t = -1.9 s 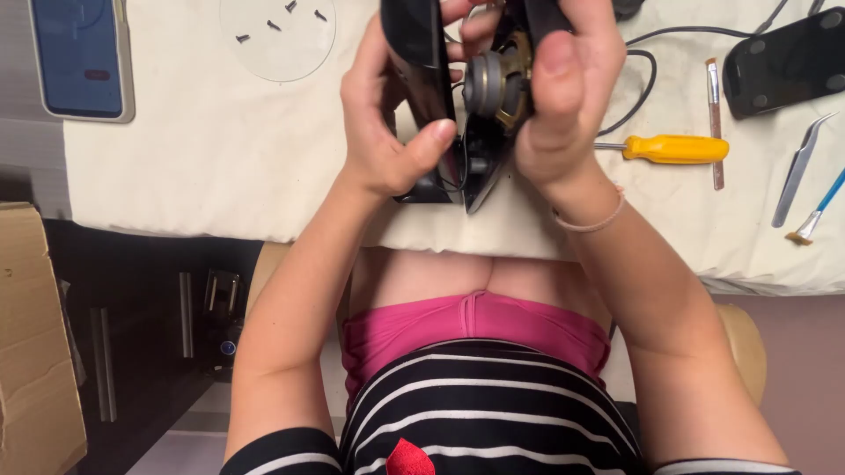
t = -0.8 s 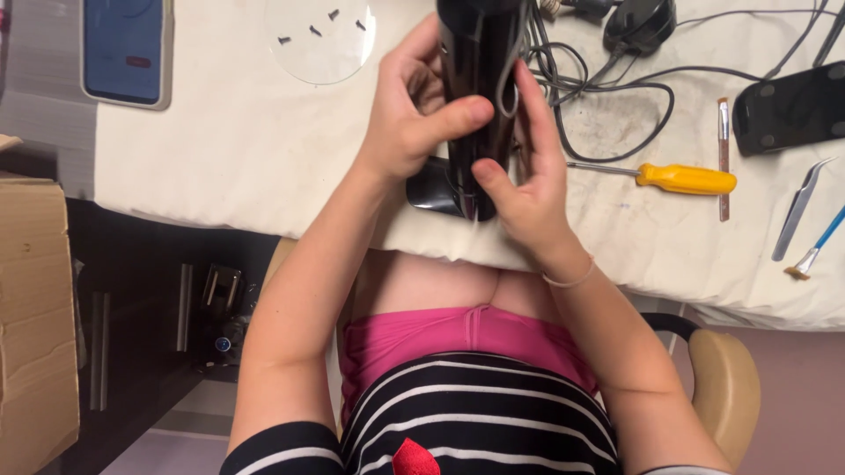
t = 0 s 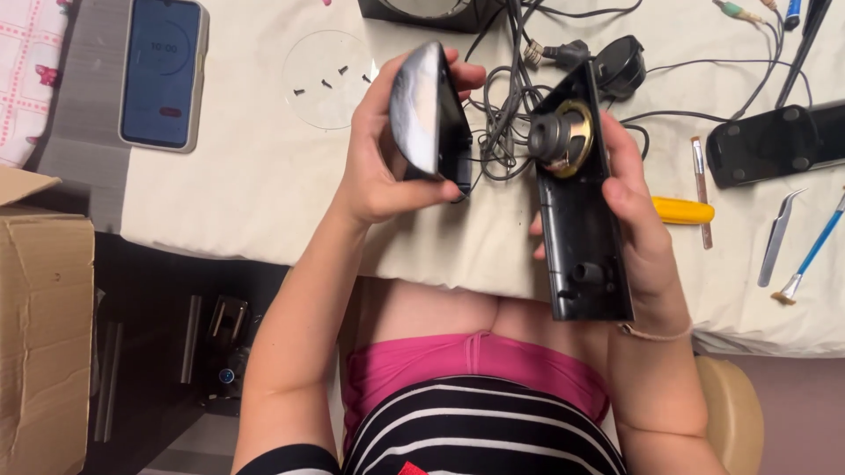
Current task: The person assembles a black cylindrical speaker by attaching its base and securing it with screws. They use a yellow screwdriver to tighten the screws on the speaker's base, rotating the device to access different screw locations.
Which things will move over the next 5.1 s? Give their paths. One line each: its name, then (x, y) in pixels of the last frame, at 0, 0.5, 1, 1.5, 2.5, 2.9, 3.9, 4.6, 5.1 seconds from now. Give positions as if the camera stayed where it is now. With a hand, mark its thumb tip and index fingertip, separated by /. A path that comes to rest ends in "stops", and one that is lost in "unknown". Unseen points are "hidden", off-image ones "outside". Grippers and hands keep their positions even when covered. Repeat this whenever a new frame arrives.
black speaker rear shell with base: (433, 119) (470, 227) (494, 242) (500, 230) (499, 222) (497, 221) (510, 219) (530, 218) (516, 217)
black speaker front panel with driver: (581, 191) (616, 227) (634, 219) (603, 195) (515, 213) (509, 216) (517, 212) (530, 208) (520, 208)
left hand: (455, 191)/(447, 58) (476, 280)/(470, 239) (523, 302)/(547, 281) (467, 274)/(424, 148) (474, 274)/(461, 168) (471, 275)/(460, 169) (472, 208)/(478, 154) (455, 209)/(453, 153) (480, 256)/(459, 160)
right hand: (604, 184)/(595, 116) (654, 202)/(609, 175) (647, 246)/(630, 188) (596, 256)/(605, 207) (523, 254)/(510, 217) (518, 257)/(504, 218) (501, 255)/(532, 180) (574, 246)/(633, 188) (563, 240)/(614, 174)

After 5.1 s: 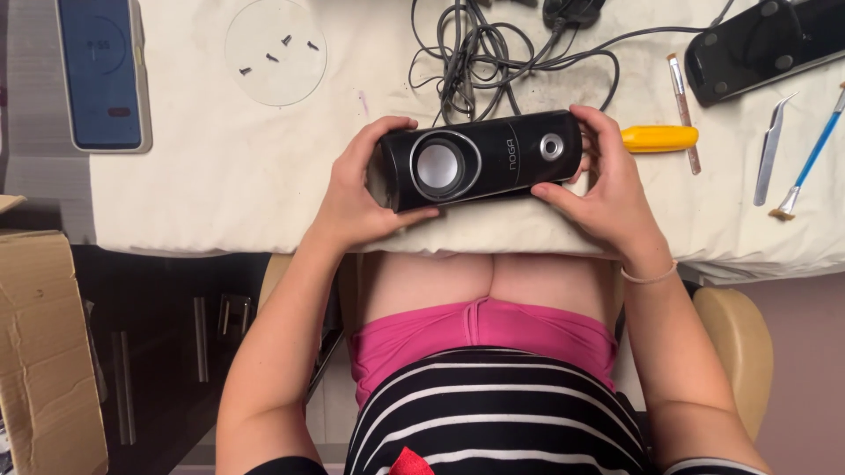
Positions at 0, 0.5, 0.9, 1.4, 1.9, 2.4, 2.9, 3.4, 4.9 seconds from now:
black speaker rear shell with base: (475, 169) (471, 167) (476, 160) (447, 169) (430, 163) (430, 169) (391, 168) (389, 146) (424, 168)
black speaker front panel with driver: (482, 160) (479, 163) (480, 156) (483, 161) (503, 147) (556, 204) (451, 150) (446, 158) (436, 162)
left hand: (446, 215)/(407, 118) (425, 220)/(397, 112) (415, 213)/(384, 97) (417, 211)/(398, 127) (419, 209)/(383, 129) (423, 211)/(402, 144) (426, 211)/(386, 120) (402, 194)/(411, 146) (424, 219)/(388, 119)
right hand: (535, 187)/(578, 108) (523, 210)/(552, 127) (519, 207)/(538, 128) (518, 216)/(539, 117) (511, 189)/(521, 101) (532, 209)/(526, 131) (415, 126)/(495, 76) (474, 199)/(471, 107) (455, 199)/(436, 124)

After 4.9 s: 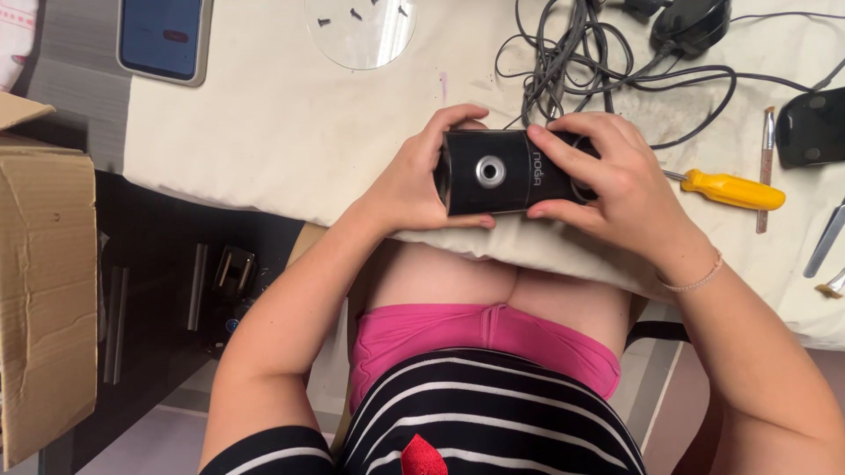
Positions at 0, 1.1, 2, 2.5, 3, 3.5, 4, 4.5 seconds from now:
black speaker rear shell with base: (515, 177) (527, 176) (535, 162) (517, 110) (473, 150) (474, 170) (486, 129) (486, 129)
black speaker front panel with driver: (522, 172) (534, 156) hidden hidden hidden hidden hidden hidden
yellow screwdriver: (720, 187) (720, 187) (720, 187) (720, 187) (720, 187) (720, 187) (706, 193) outside
tangled black cable: (570, 63) (570, 63) (570, 63) (586, 51) (593, 90) (579, 89) stops
left hand: (493, 228)/(482, 114) (507, 186)/(481, 127) (445, 143)/(460, 92) (414, 163)/(387, 92) (449, 231)/(397, 208) (501, 280)/(441, 187) (415, 95)/(393, 31) (290, 46)/(312, 39)
right hand: (530, 214)/(531, 132) (553, 207)/(586, 172) (676, 209)/(640, 147) (502, 172)/(518, 179) (607, 119)/(609, 120) (625, 172)/(624, 117) (717, 217)/(740, 200) outside

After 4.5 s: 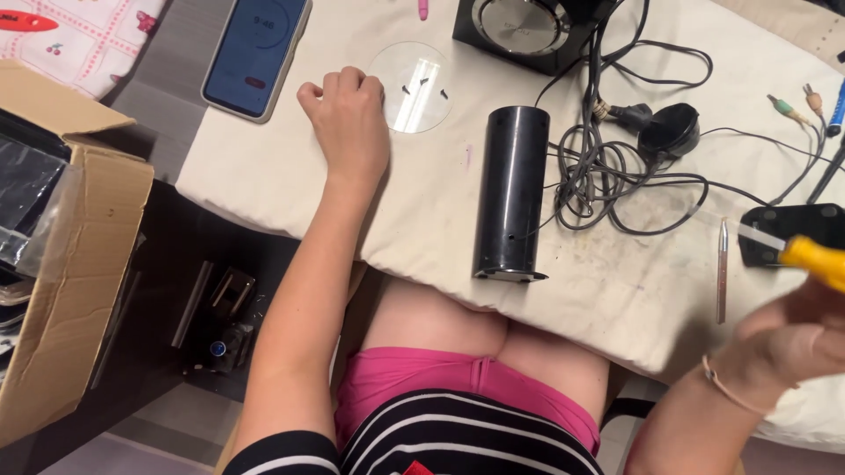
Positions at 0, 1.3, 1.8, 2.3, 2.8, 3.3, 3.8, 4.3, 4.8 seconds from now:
yellow screwdriver: (803, 253) (691, 79) (611, 146) (600, 149) (579, 166) (592, 151) (635, 115) (712, 66) (689, 65)
small black screw: hidden hidden (447, 111) (440, 106) (432, 103) (429, 112) (449, 111) (557, 106) (559, 116)
left hand: (354, 105)/(374, 103) (372, 78)/(381, 72) (431, 96)/(445, 92) (431, 100)/(442, 99) (421, 96)/(434, 92) (420, 108)/(433, 100) (449, 123)/(471, 102) (539, 220)/(545, 150) (535, 216)/(545, 157)
right hand: outside (736, 75)/(753, 62) (594, 138)/(666, 128) (589, 140)/(658, 135) (551, 160)/(634, 158) (564, 144)/(640, 125) (626, 106)/(691, 92) (722, 41)/outside (687, 41)/(776, 11)

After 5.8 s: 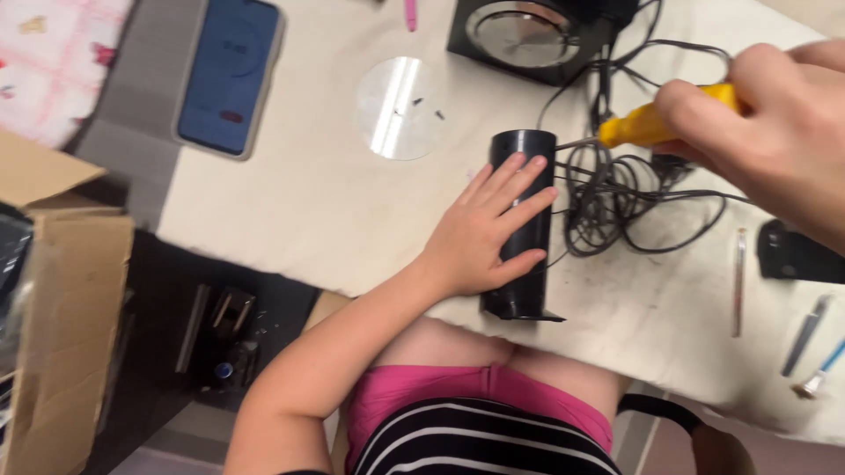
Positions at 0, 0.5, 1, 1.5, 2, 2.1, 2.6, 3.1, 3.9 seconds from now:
black speaker rear shell with base: (519, 224) (520, 225) (520, 226) (515, 230) (521, 219) (532, 230) (541, 231) (551, 244) (549, 246)
yellow screwdriver: (647, 124) (665, 136) (666, 132) (654, 176) (672, 233) (685, 238) (685, 248) (709, 256) (699, 253)
left hand: (544, 250)/(556, 192) (538, 249)/(555, 195) (532, 254)/(554, 201) (552, 189)/(502, 137) (522, 184)/(534, 110) (530, 199)/(548, 123) (547, 202)/(548, 123) (542, 229)/(566, 150) (540, 223)/(567, 147)
right hand: (648, 121)/(690, 103) (731, 127)/(720, 96) (689, 160)/(712, 99) (670, 202)/(688, 162) (710, 250)/(717, 244) (716, 267)/(743, 241) (651, 307)/(718, 232) (736, 301)/(726, 234) (702, 322)/(760, 246)

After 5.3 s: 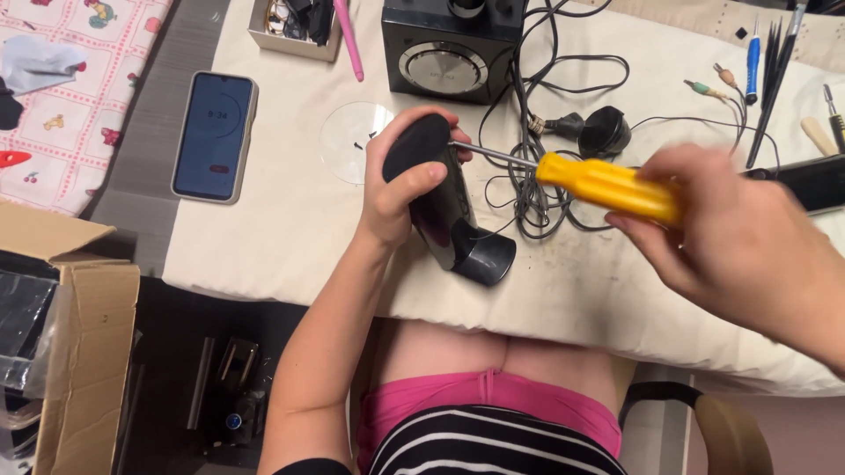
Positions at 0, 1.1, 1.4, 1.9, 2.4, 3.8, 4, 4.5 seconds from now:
black speaker rear shell with base: (444, 198) (441, 200) (441, 211) (445, 230) (460, 237) stops
yellow screwdriver: (584, 178) (566, 169) (563, 169) (563, 155) (427, 87) (441, 124) (448, 122) (477, 123)
small black screw: (358, 145) (358, 145) (358, 145) (358, 145) (358, 145) (355, 149) (358, 153) (376, 167)
left hand: (442, 170)/(454, 123) (443, 168)/(455, 127) (434, 182)/(445, 136) (407, 218)/(376, 172) (397, 184)/(365, 157) (357, 150)/(356, 149) (360, 151)/(357, 147) (396, 246)/(371, 178)
right hand: (628, 227)/(664, 164) (580, 179)/(596, 147) (575, 157)/(597, 225) (568, 181)/(587, 139) (425, 95)/(474, 42) (449, 110)/(462, 107) (449, 105)/(470, 113) (496, 107)/(505, 95)

